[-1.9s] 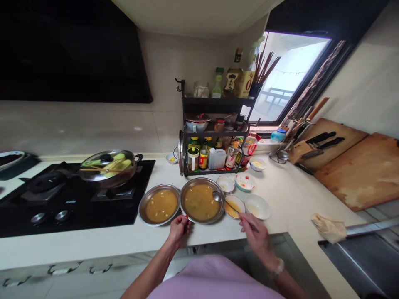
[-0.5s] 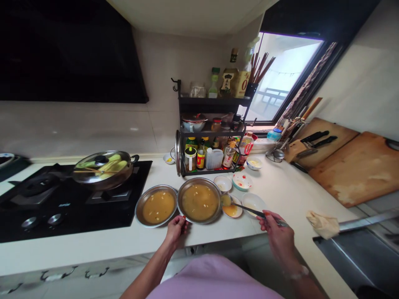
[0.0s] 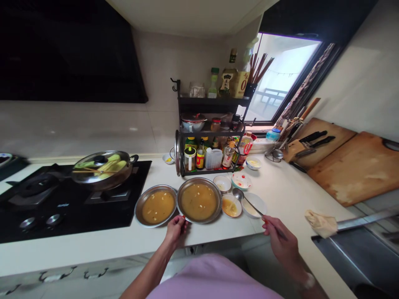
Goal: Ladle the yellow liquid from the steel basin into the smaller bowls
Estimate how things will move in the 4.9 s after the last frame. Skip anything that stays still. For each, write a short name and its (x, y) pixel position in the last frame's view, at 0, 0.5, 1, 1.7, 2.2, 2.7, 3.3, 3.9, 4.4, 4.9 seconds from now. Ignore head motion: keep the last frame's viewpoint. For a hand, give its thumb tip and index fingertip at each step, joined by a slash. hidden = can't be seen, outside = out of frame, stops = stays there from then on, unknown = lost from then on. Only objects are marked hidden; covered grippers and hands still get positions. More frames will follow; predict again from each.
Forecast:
steel ladle with dark handle: (254, 208) (215, 208) (206, 197) (221, 206) (238, 207) (248, 209) (212, 199) (216, 207) (235, 208) (254, 213)
right hand: (267, 224)/(264, 218) (226, 218)/(220, 214) (212, 203)/(205, 201) (232, 204)/(231, 204) (253, 208)/(252, 208) (260, 223)/(255, 218) (220, 209)/(212, 207) (228, 205)/(227, 205) (250, 208)/(249, 209) (266, 223)/(263, 218)

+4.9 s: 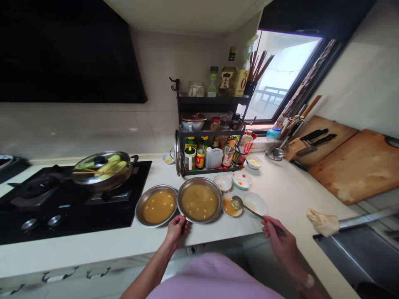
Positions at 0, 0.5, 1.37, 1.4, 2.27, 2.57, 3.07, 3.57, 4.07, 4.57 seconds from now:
steel ladle with dark handle: (254, 213) (227, 205) (221, 207) (221, 207) (249, 209) (234, 206) (218, 206) (228, 207) (253, 209) (241, 206)
right hand: (267, 222)/(264, 217) (236, 215)/(229, 211) (232, 204)/(232, 204) (233, 204)/(233, 204) (261, 224)/(256, 218) (244, 219)/(239, 215) (228, 206)/(226, 205) (241, 206)/(240, 206) (268, 214)/(266, 212) (251, 221)/(246, 215)

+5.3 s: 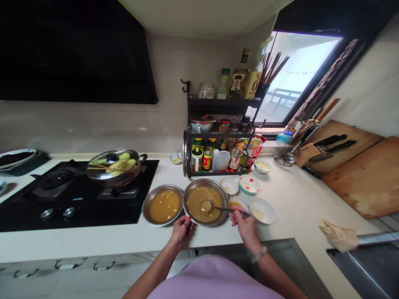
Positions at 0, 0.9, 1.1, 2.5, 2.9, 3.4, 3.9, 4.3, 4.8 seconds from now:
steel ladle with dark handle: (223, 209) (259, 213) (262, 217) (233, 209) (255, 212) (261, 214) (230, 208) (219, 201) (230, 209)
right hand: (235, 209)/(232, 208) (276, 218)/(274, 216) (276, 228)/(273, 223) (247, 209)/(246, 209) (271, 215)/(270, 214) (273, 233)/(268, 225) (237, 217)/(232, 212) (225, 208)/(220, 204) (241, 208)/(241, 208)

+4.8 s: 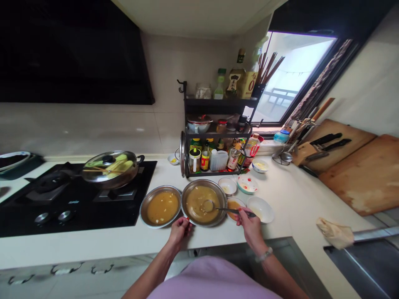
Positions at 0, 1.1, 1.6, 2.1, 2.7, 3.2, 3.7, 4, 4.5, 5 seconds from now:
steel ladle with dark handle: (228, 209) (261, 215) (242, 212) (224, 210) (230, 212) (242, 211) (260, 217) (256, 212) (224, 215) (231, 212)
right hand: (239, 208)/(239, 208) (274, 220)/(273, 217) (254, 225)/(248, 219) (229, 219)/(223, 215) (241, 211)/(240, 211) (256, 212)/(255, 211) (272, 223)/(270, 220) (265, 227)/(261, 220) (232, 221)/(229, 218) (243, 212)/(242, 211)

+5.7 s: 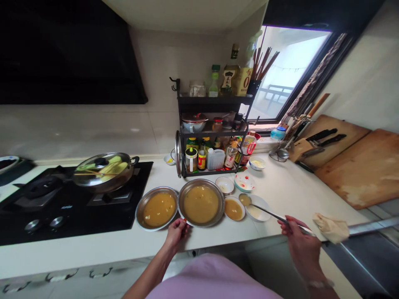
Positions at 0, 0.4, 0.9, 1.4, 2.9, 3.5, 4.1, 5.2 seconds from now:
steel ladle with dark handle: (269, 213) (278, 219) (238, 212) (222, 209) (242, 212) (284, 221) (271, 213) (231, 213)
right hand: (288, 217)/(286, 217) (289, 224)/(288, 222) (248, 226)/(243, 219) (229, 217)/(223, 214) (258, 214)/(257, 214) (298, 226)/(297, 225) (287, 218)/(285, 217) (244, 214)/(243, 212)

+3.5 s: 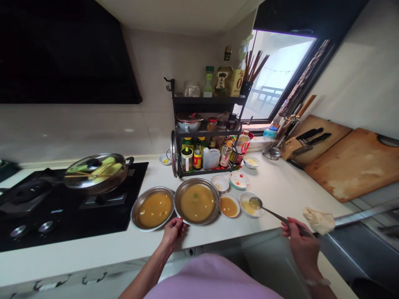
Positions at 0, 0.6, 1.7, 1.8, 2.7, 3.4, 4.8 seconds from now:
steel ladle with dark handle: (276, 215) (263, 208) (226, 209) (227, 209) (275, 215) (247, 206) (228, 210)
right hand: (288, 219)/(287, 219) (277, 212)/(276, 211) (238, 210)/(237, 209) (240, 210)/(239, 209) (289, 217)/(289, 217) (260, 216)/(257, 211) (239, 208)/(239, 208)

